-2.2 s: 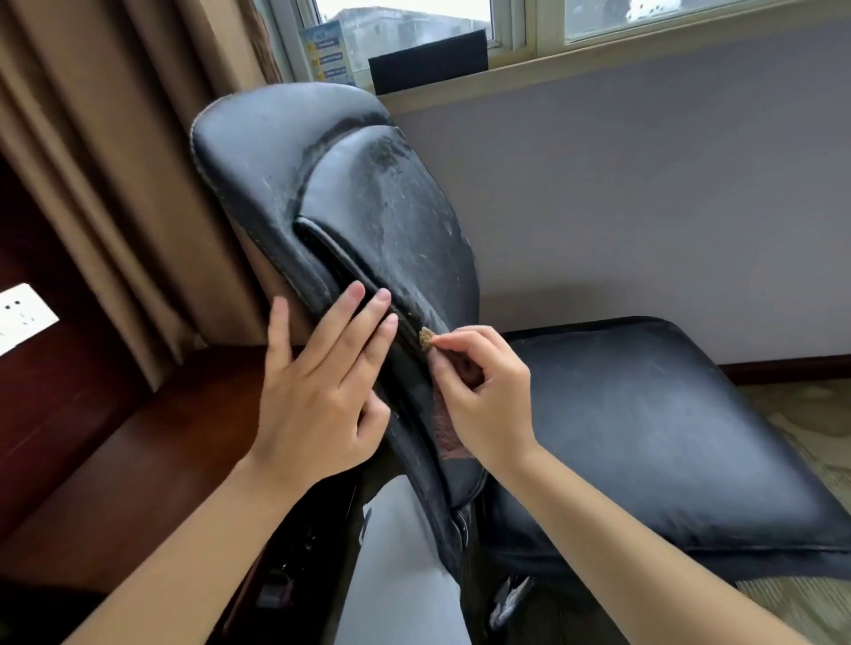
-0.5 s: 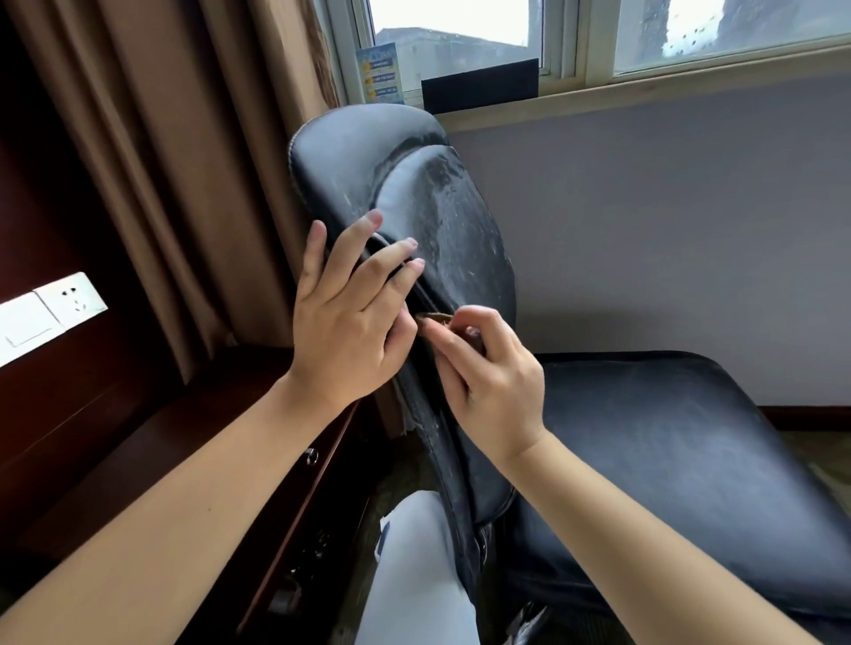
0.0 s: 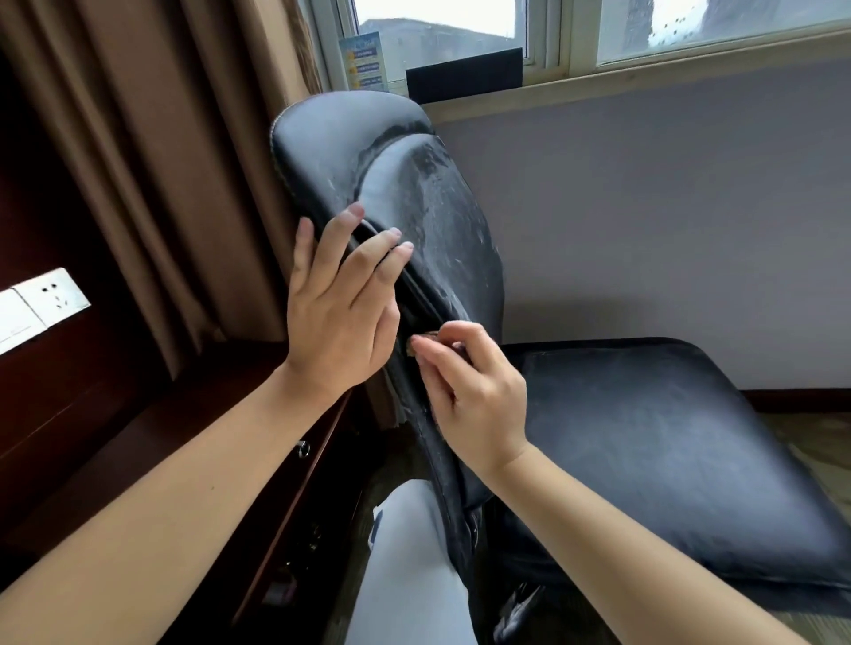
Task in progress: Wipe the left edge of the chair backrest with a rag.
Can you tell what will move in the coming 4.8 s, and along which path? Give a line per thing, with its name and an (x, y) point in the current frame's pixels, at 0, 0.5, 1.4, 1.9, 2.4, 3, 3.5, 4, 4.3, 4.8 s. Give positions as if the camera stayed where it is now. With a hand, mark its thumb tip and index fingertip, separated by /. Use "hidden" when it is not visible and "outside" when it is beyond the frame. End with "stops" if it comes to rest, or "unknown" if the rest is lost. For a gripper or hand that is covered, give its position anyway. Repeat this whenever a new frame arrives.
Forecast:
pinkish-brown rag: (432, 342) (434, 311) (420, 340) (423, 348) (445, 379) (453, 393) (466, 384) (468, 415) (497, 419) (515, 466)
black leather office chair: (492, 346) (494, 345) (493, 343) (493, 345) (497, 353) (494, 357) (496, 356) (496, 361) (499, 357) (505, 359)
left hand: (379, 266)/(395, 234) (382, 272)/(394, 238) (363, 255)/(375, 216) (366, 257)/(376, 219) (392, 296)/(401, 257) (408, 339)/(421, 289) (410, 335)/(424, 294) (417, 349)/(435, 305) (424, 360)/(441, 315) (432, 381)/(456, 339)
right hand: (427, 344)/(420, 337) (410, 305)/(404, 296) (407, 275)/(399, 266) (409, 294)/(404, 287) (432, 346)/(429, 348) (443, 391)/(436, 388) (460, 351)/(454, 352) (458, 389)/(461, 401) (489, 397)/(494, 410) (501, 429)/(501, 426)

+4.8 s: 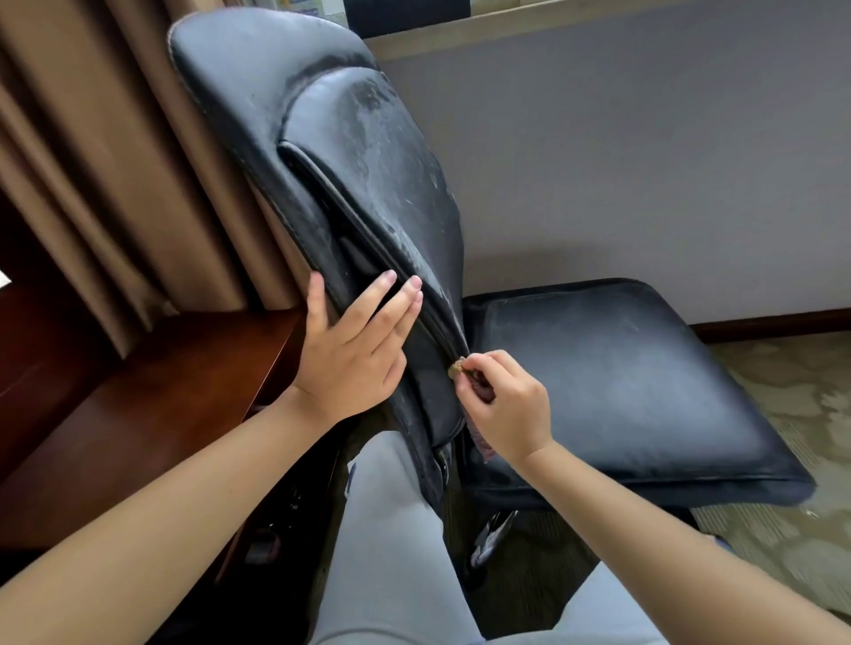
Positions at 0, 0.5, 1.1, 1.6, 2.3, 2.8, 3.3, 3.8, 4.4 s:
pinkish-brown rag: (475, 399) (482, 422) (485, 453) (477, 465) (470, 480) (467, 408) (484, 452) (465, 449) (456, 479)
left hand: (387, 323)/(408, 278) (421, 345)/(442, 319) (429, 352)/(448, 321) stops
right hand: (460, 366)/(460, 363) (468, 377)/(469, 377) (468, 405)/(473, 414) (468, 415)/(470, 419) (461, 426)/(460, 429) (463, 362)/(461, 362) (475, 415)/(483, 430) (478, 394)/(472, 409) (470, 418)/(461, 431)

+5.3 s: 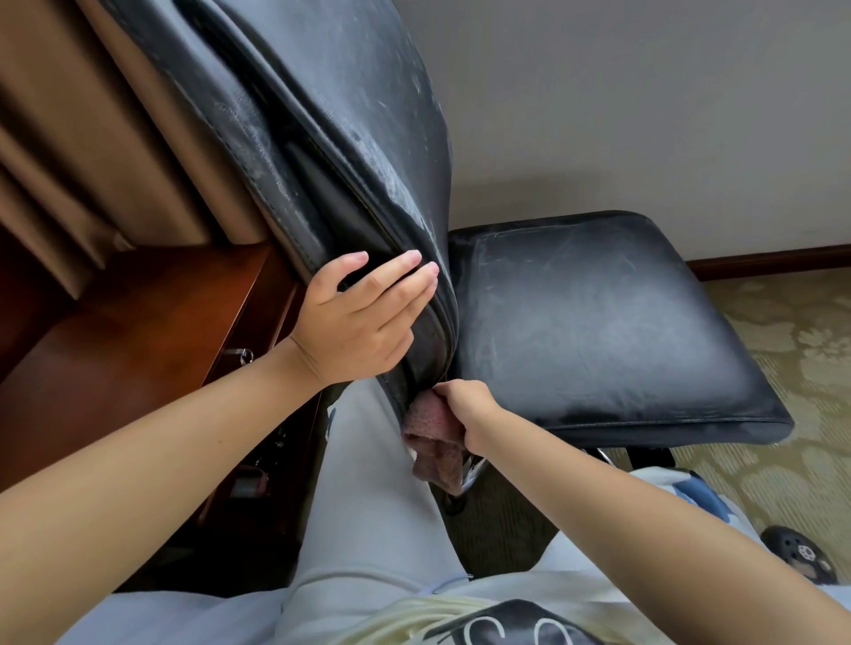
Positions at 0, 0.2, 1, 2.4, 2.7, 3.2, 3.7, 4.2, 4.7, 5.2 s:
pinkish-brown rag: (433, 436) (427, 430) (441, 361) (418, 429) (407, 426) (383, 385) (372, 377) (383, 331) (371, 287) (381, 313)
left hand: (404, 297)/(429, 259) (405, 298)/(431, 261) (406, 301)/(432, 265) (404, 301)/(429, 263) (397, 302)/(428, 273) (364, 252)/(400, 218) (351, 238)/(382, 205) (335, 233)/(363, 188) (312, 230)/(340, 177) (312, 239)/(331, 169)
right hand: (433, 390)/(433, 392) (437, 390)/(431, 391) (444, 336)/(452, 332) (425, 393)/(426, 396) (422, 383)/(418, 388) (393, 322)/(396, 333) (383, 311)/(399, 350) (367, 302)/(382, 278) (377, 286)/(374, 259) (387, 301)/(380, 278)

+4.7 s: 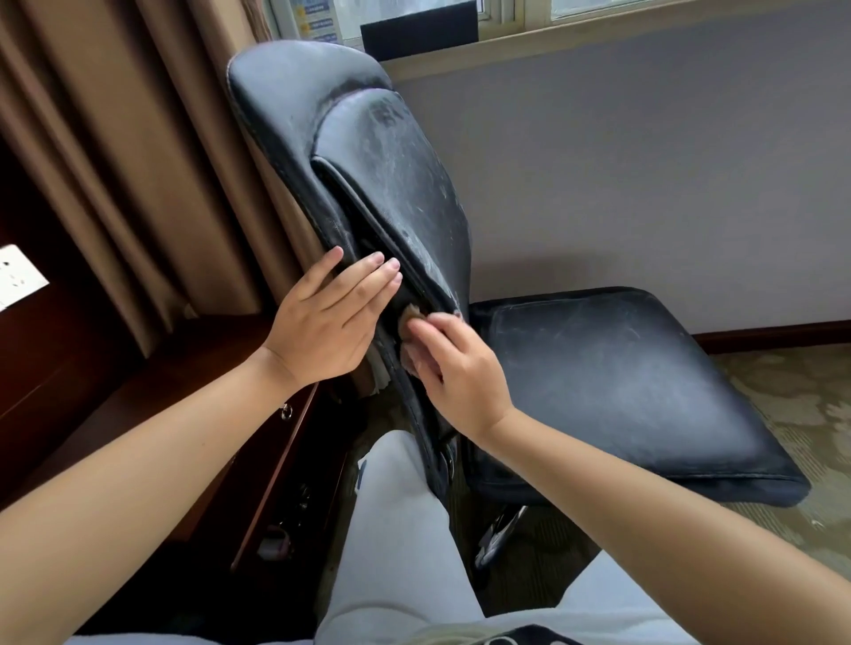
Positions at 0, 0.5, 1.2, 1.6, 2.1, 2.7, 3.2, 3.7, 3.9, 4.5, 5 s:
pinkish-brown rag: (411, 339) (417, 360) (385, 287) (398, 358) (400, 370) (435, 426) (411, 424) (402, 396) (408, 421) (437, 450) (434, 459)
black leather office chair: (461, 303) (464, 302) (464, 289) (457, 288) (446, 287) (452, 292) (451, 288) (455, 293) (455, 293) (459, 297) (462, 296)
left hand: (372, 296)/(394, 261) (372, 302)/(390, 256) (367, 300)/(357, 245) (360, 285)/(343, 236) (372, 291)/(371, 243) (428, 346)/(437, 300) (409, 335)/(434, 310) (411, 339)/(435, 313) (410, 338)/(434, 315) (425, 370)/(451, 345) (429, 380)/(453, 357)
right hand: (415, 338)/(414, 318) (422, 350)/(417, 334) (389, 266)/(385, 246) (416, 369)/(406, 359) (417, 380)/(400, 356) (444, 437)/(433, 416) (409, 423)/(407, 397) (411, 379)/(410, 364) (412, 412)/(409, 389) (438, 427)/(437, 415) (432, 438)/(432, 443)

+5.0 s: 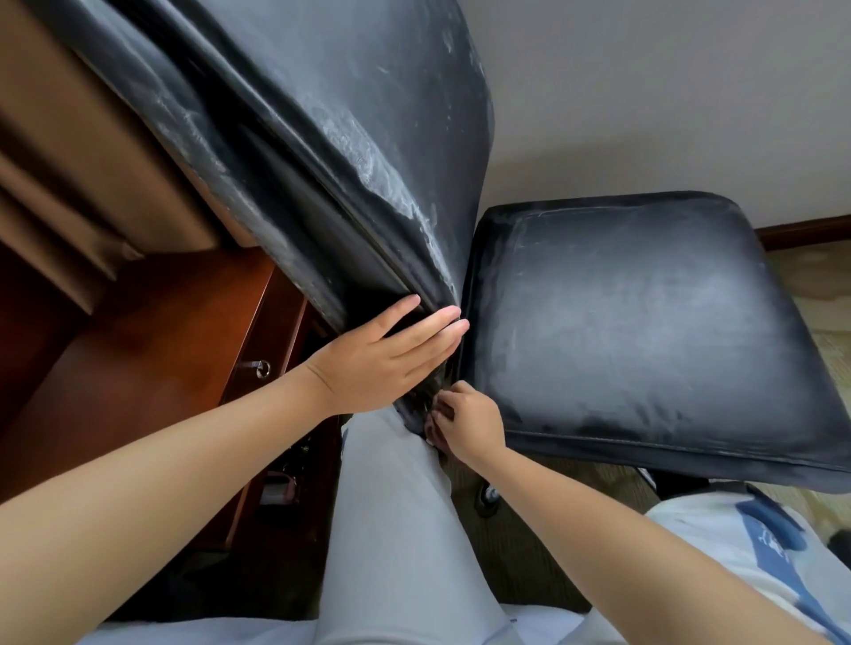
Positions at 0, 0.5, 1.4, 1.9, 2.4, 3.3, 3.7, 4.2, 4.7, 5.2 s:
pinkish-brown rag: (437, 426) (433, 422) (437, 447) (436, 428) (429, 437) (421, 420) (431, 399) (437, 348) (423, 311) (427, 385)
left hand: (425, 350)/(456, 318) (427, 349)/(455, 320) (428, 350)/(454, 321) (427, 348)/(454, 318) (425, 346)/(451, 318) (409, 336)/(436, 306) (382, 298)/(417, 259) (375, 286)/(417, 249) (363, 267)/(405, 220) (379, 280)/(412, 242)
right hand: (434, 403)/(435, 406) (423, 392)/(422, 380) (438, 424)/(433, 420) (452, 413)/(436, 393) (424, 420)/(409, 424) (436, 395)/(410, 391) (459, 377)/(444, 353) (473, 326)/(454, 298) (429, 259)/(435, 238) (448, 347)/(434, 351)

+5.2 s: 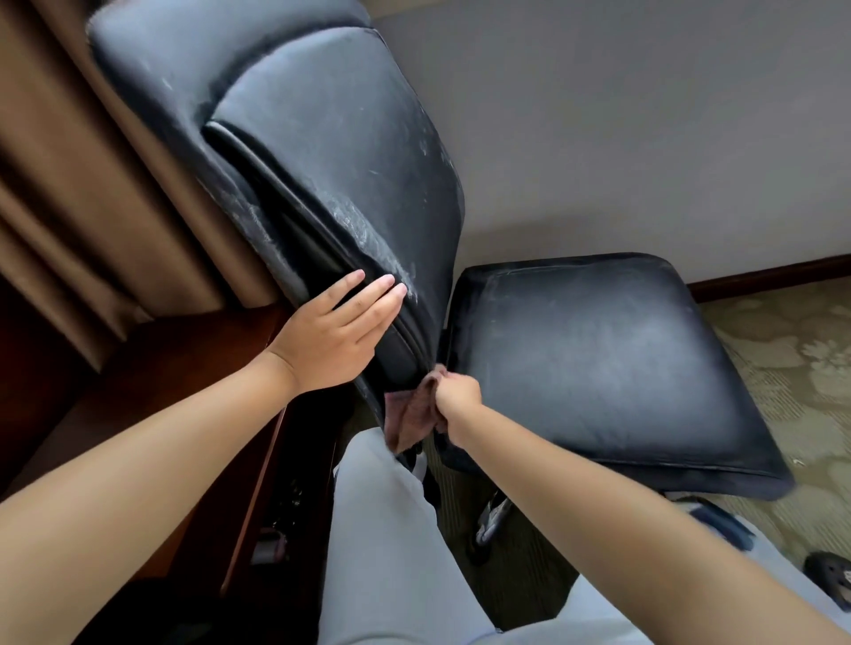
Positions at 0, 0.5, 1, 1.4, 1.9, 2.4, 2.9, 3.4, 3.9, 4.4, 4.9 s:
pinkish-brown rag: (414, 412) (413, 348) (348, 238) (353, 257) (295, 202) (296, 196) (310, 239) (366, 343) (394, 380) (404, 346) (373, 318)
black leather office chair: (445, 274) (444, 276) (435, 260) (430, 259) (414, 255) (414, 262) (414, 268) (419, 276) (422, 276) (433, 265) (430, 243)
left hand: (374, 318)/(399, 290) (362, 299)/(389, 259) (304, 257)/(329, 203) (281, 246)/(266, 176) (227, 192)/(184, 120) (191, 213)/(180, 141) (211, 228)/(212, 165) (256, 261)/(284, 217) (325, 311)/(360, 279) (351, 312)/(357, 255) (346, 298)/(349, 239)
right hand: (430, 378)/(419, 384) (424, 308)/(415, 292) (332, 195)/(326, 179) (352, 240)/(357, 207) (294, 210)/(296, 166) (254, 203)/(252, 159) (270, 256)/(257, 202) (354, 361)/(324, 355) (389, 396)/(372, 393) (426, 375)/(396, 373) (394, 330)/(373, 327)

